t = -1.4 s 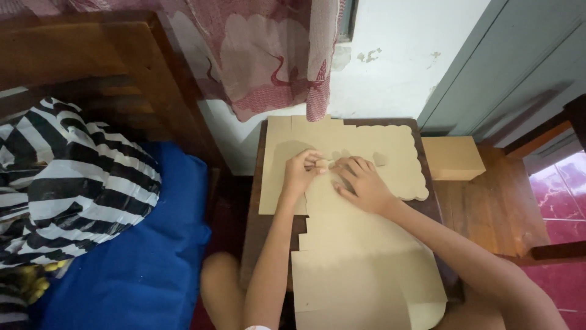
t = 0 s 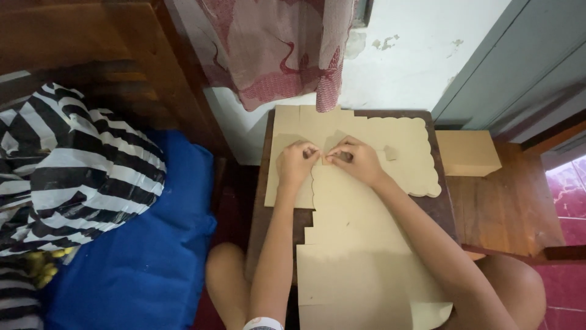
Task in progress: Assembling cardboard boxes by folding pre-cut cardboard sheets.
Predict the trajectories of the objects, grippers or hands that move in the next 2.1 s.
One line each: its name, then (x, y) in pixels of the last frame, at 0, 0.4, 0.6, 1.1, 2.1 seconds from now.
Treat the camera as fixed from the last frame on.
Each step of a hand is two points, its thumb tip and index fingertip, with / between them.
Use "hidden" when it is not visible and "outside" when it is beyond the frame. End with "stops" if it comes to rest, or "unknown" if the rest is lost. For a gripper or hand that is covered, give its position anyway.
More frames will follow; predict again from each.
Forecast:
flat pre-cut cardboard sheet: (364, 246) (356, 250) (356, 249) (355, 253) (368, 245)
right hand: (330, 159)/(330, 154) (357, 182)/(356, 178) (346, 139)/(336, 139) (320, 194)/(318, 172) (343, 152)/(342, 135)

